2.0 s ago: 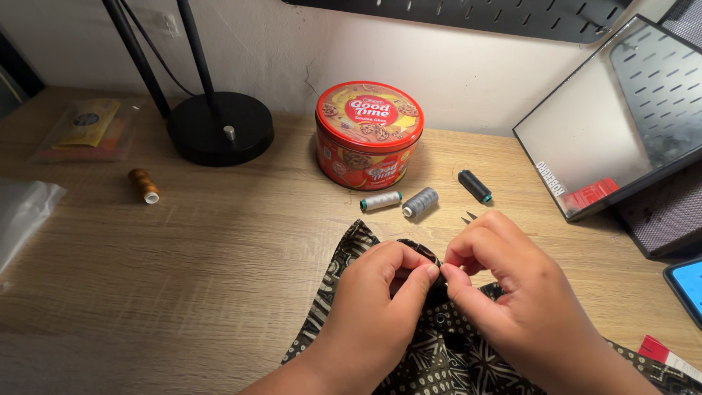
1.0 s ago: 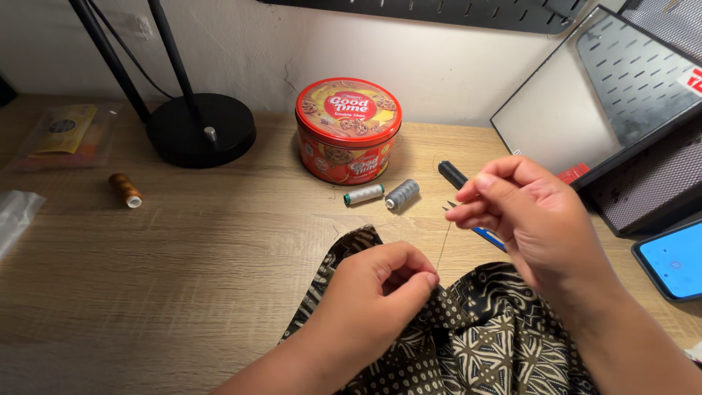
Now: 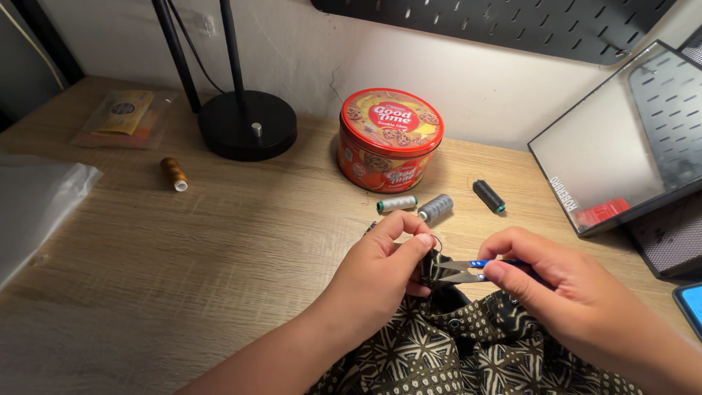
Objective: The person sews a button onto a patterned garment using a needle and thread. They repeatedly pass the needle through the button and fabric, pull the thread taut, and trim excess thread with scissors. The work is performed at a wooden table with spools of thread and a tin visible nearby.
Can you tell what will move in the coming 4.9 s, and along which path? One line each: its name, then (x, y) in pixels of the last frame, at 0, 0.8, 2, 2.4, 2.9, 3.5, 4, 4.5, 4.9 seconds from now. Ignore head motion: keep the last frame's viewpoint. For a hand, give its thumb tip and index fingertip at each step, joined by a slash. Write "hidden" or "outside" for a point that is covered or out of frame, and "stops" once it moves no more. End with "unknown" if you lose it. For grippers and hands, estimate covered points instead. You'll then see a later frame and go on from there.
dark patterned garment: (461, 346) (456, 347) (450, 348) (449, 347) (490, 340) stops
blue thread snips: (474, 271) (465, 268) (458, 265) (473, 259) (491, 229) (497, 229) (503, 228) stops
sewing needle with thread: (432, 238) (440, 243) hidden hidden (429, 216) (479, 207) (497, 220) (500, 237) (528, 234)
left hand: (427, 237)/(431, 245) (434, 244)/(436, 251) (436, 245)/(437, 253) (430, 240)/(432, 247) (425, 218)/(426, 228) (473, 184)/(480, 190) (480, 214)/(483, 225) (496, 225)/(498, 237) (527, 238)/(512, 241)
right hand: (499, 272)/(487, 275) (484, 274)/(487, 287) (474, 263)/(479, 293) (493, 253)/(488, 268) (493, 240)/(505, 233) (466, 244)/(449, 237) (507, 251)/(532, 215) (508, 248)/(517, 233) (539, 247)/(530, 239)

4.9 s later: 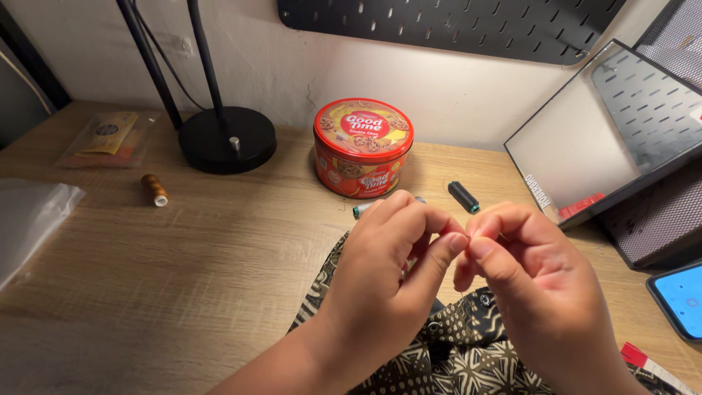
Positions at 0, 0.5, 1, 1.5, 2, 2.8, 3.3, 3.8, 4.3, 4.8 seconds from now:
sewing needle with thread: (468, 236) (472, 238) (474, 241) (476, 248) (474, 247) (470, 247) (468, 252) (457, 276) (443, 253) (449, 242)
left hand: (460, 240)/(449, 243) (465, 236)/(456, 233) (469, 237)/(456, 230) (465, 244)/(458, 234) (460, 252)/(451, 239) (453, 251)/(449, 237) (445, 237)/(443, 239) (449, 242)/(445, 252) (431, 242)/(426, 253) (420, 240)/(410, 253)
right hand: (483, 249)/(476, 242) (483, 253)/(496, 232) (479, 259)/(484, 239) (479, 258)/(485, 247) (480, 260)/(480, 251) (480, 257)/(476, 247) (480, 258)/(476, 245) (469, 262)/(466, 250) (454, 263)/(453, 253) (459, 249)/(459, 243)

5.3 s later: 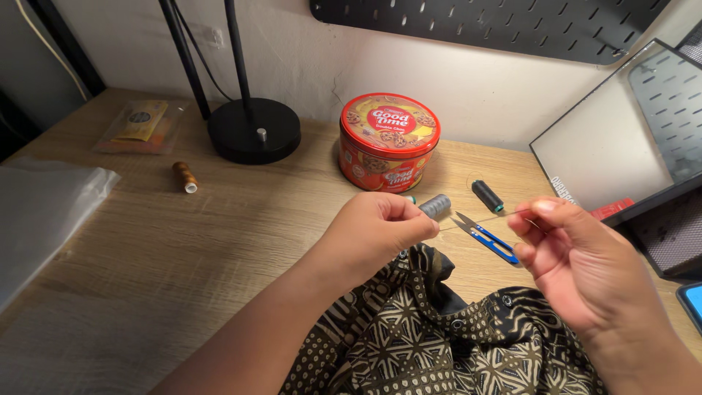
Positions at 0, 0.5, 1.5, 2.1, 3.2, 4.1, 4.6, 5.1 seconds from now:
dark patterned garment: (433, 335) (428, 334) (452, 387) (475, 376) (461, 301) (463, 309) (466, 298) (463, 299)
sewing needle with thread: (520, 214) (485, 234) hidden hidden hidden hidden hidden hidden
left hand: (430, 228)/(421, 235) (403, 263)/(393, 256) (472, 237)/(478, 207) (475, 270)/(467, 279) (445, 262)/(439, 267) (441, 268)/(440, 273) (445, 272)/(448, 277) (442, 270)/(445, 277)
right hand: (548, 208)/(543, 208) (499, 234)/(490, 232) (493, 248)/(480, 243) (496, 259)/(478, 259) (471, 264)/(459, 268) (479, 276)/(471, 271) (482, 274)/(472, 273) (485, 282)/(480, 284)

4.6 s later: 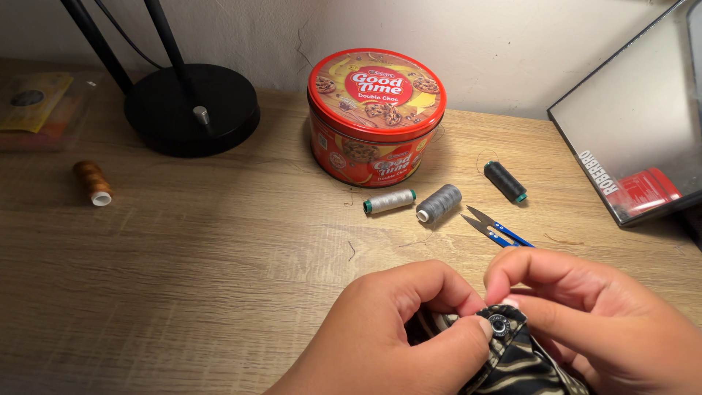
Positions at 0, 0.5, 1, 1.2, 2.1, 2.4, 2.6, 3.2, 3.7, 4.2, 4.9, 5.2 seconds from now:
dark patterned garment: (510, 364) (506, 366) (504, 366) (508, 362) (514, 381) (504, 386) (515, 386) (513, 365) (501, 362) (501, 363) (504, 371) (522, 367)
sewing needle with thread: hidden hidden hidden (515, 293) hidden hidden hidden hidden hidden (504, 309) (508, 288) (510, 279)
left hand: (480, 330)/(481, 331) (476, 328)/(476, 331) (473, 328)/(470, 330) (472, 331)/(470, 328) (484, 355)/(468, 334) (478, 360)/(479, 337) (465, 360)/(473, 345) (482, 348)/(460, 346) (477, 327)/(463, 294) (478, 325)/(474, 328) (481, 333)/(472, 335) (487, 339)/(480, 336)
right hand: (514, 304)/(499, 300) (521, 317)/(512, 317) (523, 320)/(513, 316) (530, 296)/(506, 270) (515, 325)/(510, 339) (513, 338)/(508, 333) (534, 314)/(520, 296) (518, 366)/(532, 339) (524, 325)/(520, 309) (521, 313)/(502, 311) (526, 310)/(506, 307) (527, 282)/(515, 237)

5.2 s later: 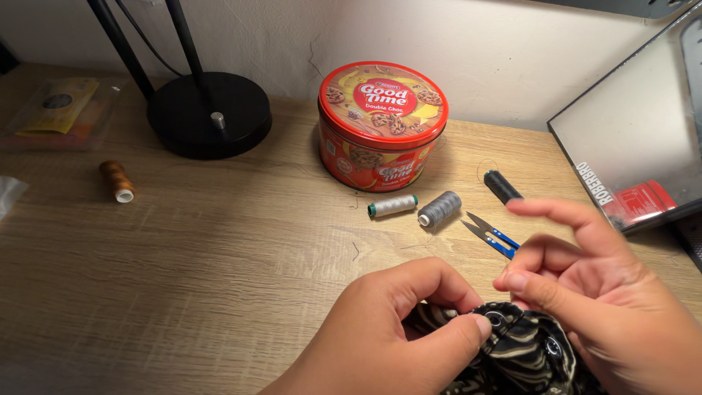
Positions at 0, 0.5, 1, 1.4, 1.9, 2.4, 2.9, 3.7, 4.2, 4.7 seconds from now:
dark patterned garment: (516, 357) (513, 364) (506, 366) (505, 366) (505, 368) (505, 367) (506, 360) (492, 363) (491, 358) (483, 368)
sewing needle with thread: (509, 280) hidden hidden hidden hidden hidden (482, 311) (534, 323) (529, 327) (486, 320)
left hand: (483, 329)/(477, 328) (476, 335)/(472, 330) (474, 337)/(474, 331) (477, 337)/(478, 330) (477, 339)/(476, 337) (474, 333)/(477, 335) (465, 325)/(456, 325) (449, 313)/(438, 315) (453, 319)/(437, 315) (459, 322)/(439, 317)
right hand: (525, 283)/(515, 240) (517, 310)/(508, 303) (519, 319)/(512, 326) (519, 319)/(512, 326) (521, 321)/(511, 329) (516, 321)/(510, 328) (531, 289)/(525, 259) (591, 315)/(589, 297) (548, 332)/(537, 314) (508, 326)/(497, 301)

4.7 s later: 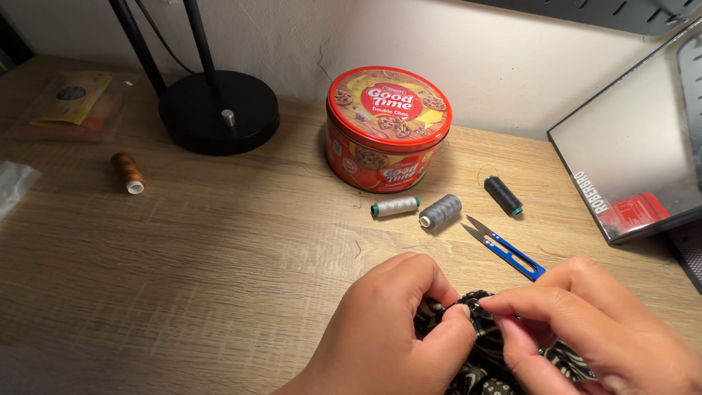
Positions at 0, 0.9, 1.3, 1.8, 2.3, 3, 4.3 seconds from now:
dark patterned garment: (483, 360) (472, 365) (463, 364) (462, 367) (460, 372) (528, 381) (534, 385)
sewing needle with thread: (486, 316) (476, 306) (474, 304) (478, 298) (475, 306) (498, 314) (514, 268)
left hand: (461, 316)/(441, 311) (453, 306)/(439, 304) (448, 302)/(438, 302) (453, 301)/(436, 308) (451, 314)/(433, 307) (484, 341)/(490, 323) (485, 340)/(481, 337)
right hand: (507, 323)/(497, 298) (490, 337)/(500, 313) (487, 322)/(495, 304) (486, 312)/(500, 295) (481, 319)/(496, 297) (519, 306)/(508, 314) (559, 251)/(538, 248)

